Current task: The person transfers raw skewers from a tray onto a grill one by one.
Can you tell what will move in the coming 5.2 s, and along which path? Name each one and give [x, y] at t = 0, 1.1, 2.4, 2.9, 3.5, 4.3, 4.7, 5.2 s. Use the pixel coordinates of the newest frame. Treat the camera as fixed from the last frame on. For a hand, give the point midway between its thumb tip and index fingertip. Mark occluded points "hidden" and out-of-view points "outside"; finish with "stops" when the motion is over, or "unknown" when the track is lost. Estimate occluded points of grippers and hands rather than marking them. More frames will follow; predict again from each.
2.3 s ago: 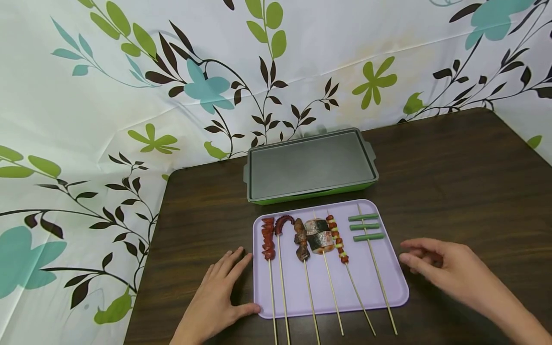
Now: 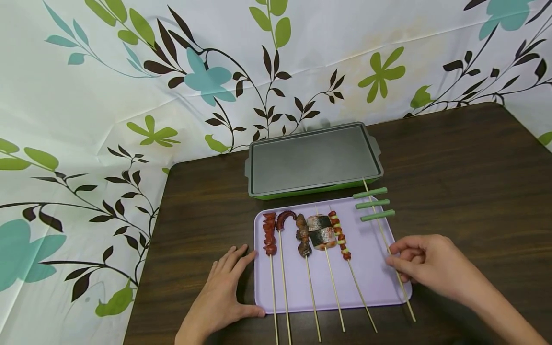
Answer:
green vegetable skewer: [377, 216] [376, 180] [364, 161] [361, 158] [360, 155] stops
right hand: [390, 262] [385, 220] [372, 192] [369, 186] [371, 186] [371, 185] [376, 188] [393, 212]

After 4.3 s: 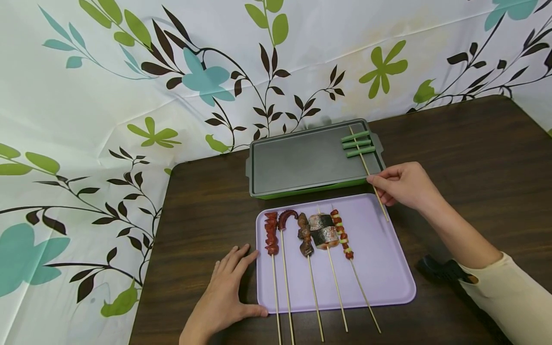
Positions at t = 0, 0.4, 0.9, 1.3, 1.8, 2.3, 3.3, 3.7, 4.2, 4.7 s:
red and yellow chunk skewer: [347, 249] [347, 249] [347, 249] [347, 249] [347, 249] [346, 249] [350, 247] [352, 247] [354, 242] [354, 236]
right hand: [373, 183] [379, 186] [396, 211] [382, 260] [364, 289] [358, 291] [364, 289] [368, 289] [371, 285] [371, 280]

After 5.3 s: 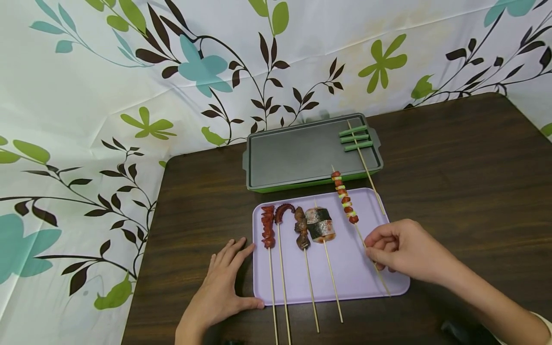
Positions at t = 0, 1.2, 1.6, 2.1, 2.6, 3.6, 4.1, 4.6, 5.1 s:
red and yellow chunk skewer: [350, 212] [342, 170] [341, 164] [340, 159] stops
right hand: [367, 255] [352, 204] [348, 195] [347, 188] [345, 183] [345, 181] [352, 184] [361, 208] [351, 255]

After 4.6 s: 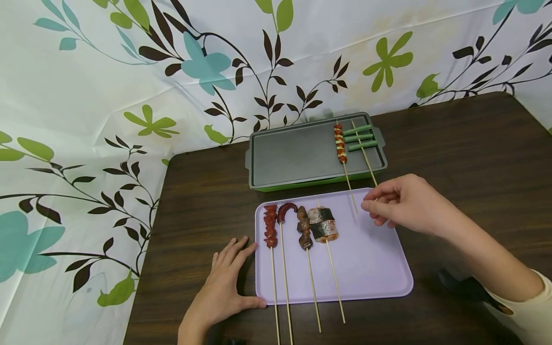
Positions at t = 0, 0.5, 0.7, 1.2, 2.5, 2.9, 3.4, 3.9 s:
right hand: [365, 208] [354, 255] [349, 270] [340, 280] [335, 283] [340, 281] [345, 280] [346, 281]

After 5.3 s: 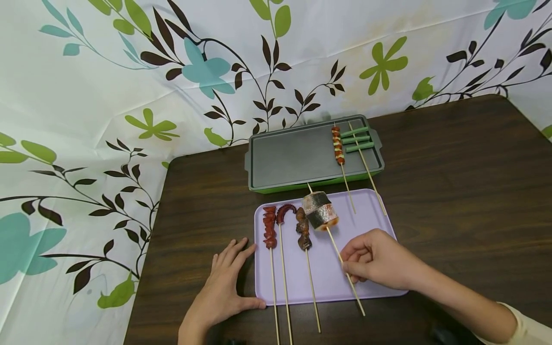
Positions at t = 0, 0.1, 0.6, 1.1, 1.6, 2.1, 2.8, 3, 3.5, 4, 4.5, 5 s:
fish piece skewer: [325, 220] [323, 217] [326, 187] [326, 168] [321, 159] [321, 152] stops
right hand: [342, 272] [341, 267] [338, 231] [332, 203] [325, 188] [324, 180] [324, 180] [325, 180] [328, 182] [330, 189] [331, 243] [318, 287]

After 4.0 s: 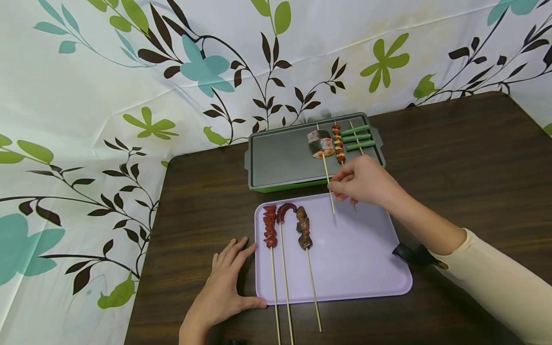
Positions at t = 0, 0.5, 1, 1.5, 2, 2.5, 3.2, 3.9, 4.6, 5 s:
brown meat skewer: [304, 241] [304, 241] [304, 241] [304, 241] [305, 241] [308, 241] [311, 240] [305, 227] [300, 188] [305, 173]
right hand: [331, 188] [332, 243] [318, 287] [311, 289] [311, 290] [318, 288] [323, 288] [317, 279] [308, 235] [308, 212]

